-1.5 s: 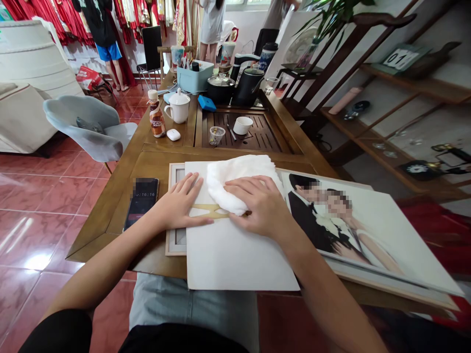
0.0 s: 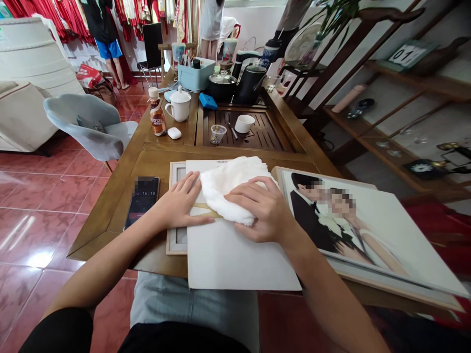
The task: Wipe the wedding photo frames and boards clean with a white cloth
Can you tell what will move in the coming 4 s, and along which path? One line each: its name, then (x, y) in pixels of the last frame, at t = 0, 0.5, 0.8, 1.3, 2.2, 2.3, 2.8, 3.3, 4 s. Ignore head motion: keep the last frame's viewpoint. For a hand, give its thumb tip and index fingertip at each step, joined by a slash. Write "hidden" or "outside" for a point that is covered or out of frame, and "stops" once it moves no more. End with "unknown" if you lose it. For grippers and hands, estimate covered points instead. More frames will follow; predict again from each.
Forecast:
white cloth: (235, 184) (239, 183) (236, 183) (241, 183) (242, 182) (242, 181) (244, 177) (253, 176) (244, 178)
left hand: (216, 223)/(205, 181) (216, 223)/(207, 179) (217, 224)/(209, 180) (218, 223)/(215, 183) stops
right hand: (234, 215)/(222, 202) (234, 213)/(222, 200) (232, 218)/(221, 201) (229, 217)/(223, 200) (227, 211)/(221, 196) (227, 209)/(221, 194) (229, 206)/(226, 192) (231, 202)/(228, 186) (229, 208)/(223, 191)

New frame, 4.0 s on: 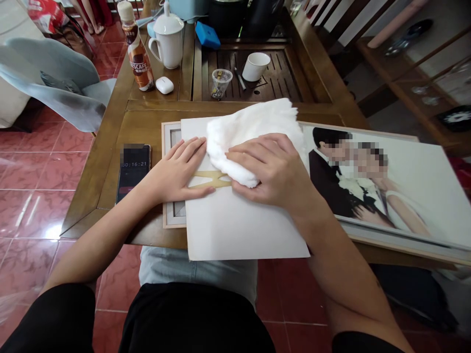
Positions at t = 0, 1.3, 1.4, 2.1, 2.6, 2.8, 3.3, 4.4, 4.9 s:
white cloth: (252, 136) (261, 133) (258, 134) (248, 135) (253, 134) (259, 133) (253, 133) (265, 129) (266, 129)
left hand: (217, 193)/(216, 146) (210, 174)/(203, 139) (209, 174)/(207, 141) (217, 191)/(212, 146) stops
right hand: (231, 175)/(224, 156) (232, 171)/(226, 151) (232, 172)/(225, 153) (231, 175)/(222, 159) (234, 173)/(224, 157) (235, 169)/(226, 154) (233, 172)/(223, 158) (239, 166)/(228, 150) (243, 166)/(231, 156)

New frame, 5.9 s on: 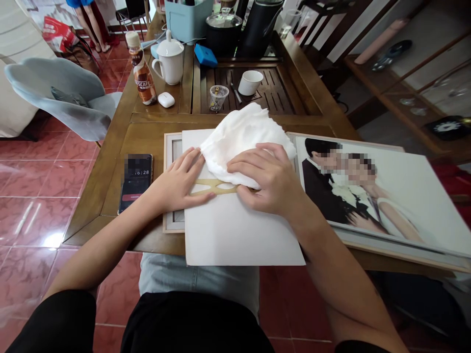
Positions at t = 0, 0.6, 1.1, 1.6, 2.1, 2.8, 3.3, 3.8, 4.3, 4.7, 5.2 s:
white cloth: (245, 145) (254, 140) (241, 162) (251, 158) (251, 155) (241, 155) (242, 155) (242, 155) (241, 162) (240, 162) (245, 151)
right hand: (242, 179)/(228, 175) (246, 174)/(234, 167) (247, 197)/(228, 194) (253, 190)/(241, 193) (249, 186)/(239, 190) (244, 191)/(228, 194) (235, 194)/(222, 176) (237, 189)/(228, 184) (241, 198)/(235, 195) (238, 195)/(232, 193) (231, 182)/(226, 175)

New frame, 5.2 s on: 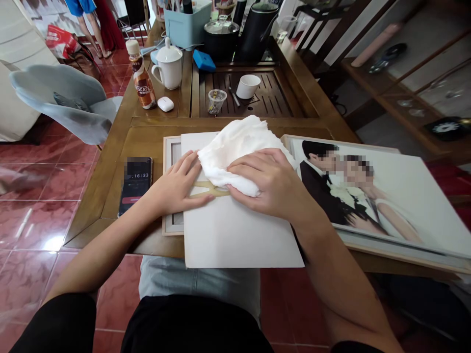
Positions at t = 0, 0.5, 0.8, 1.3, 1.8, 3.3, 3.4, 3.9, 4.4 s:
white cloth: (243, 154) (242, 159) (238, 165) (242, 154) (238, 165) (241, 158) (236, 167) (242, 153) (234, 169)
right hand: (229, 184)/(225, 178) (237, 193)/(233, 190) (242, 199)/(237, 197) (232, 186)/(228, 182) (237, 199)/(236, 200) (232, 190)/(230, 190) (237, 199)/(235, 199) (229, 185)/(227, 181) (238, 203)/(239, 203)

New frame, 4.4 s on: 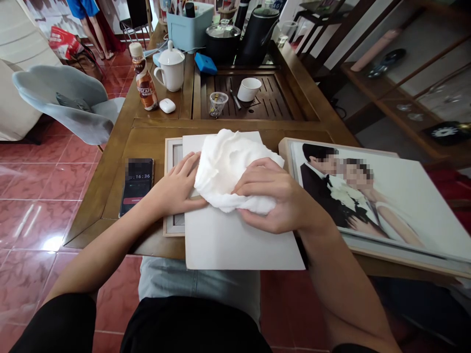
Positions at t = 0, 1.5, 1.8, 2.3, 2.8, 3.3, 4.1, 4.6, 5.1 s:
white cloth: (235, 171) (237, 164) (243, 160) stops
right hand: (240, 205)/(240, 205) (235, 197)/(234, 200) (237, 190)/(236, 191) (237, 194)/(238, 196) (236, 192)/(236, 193) stops

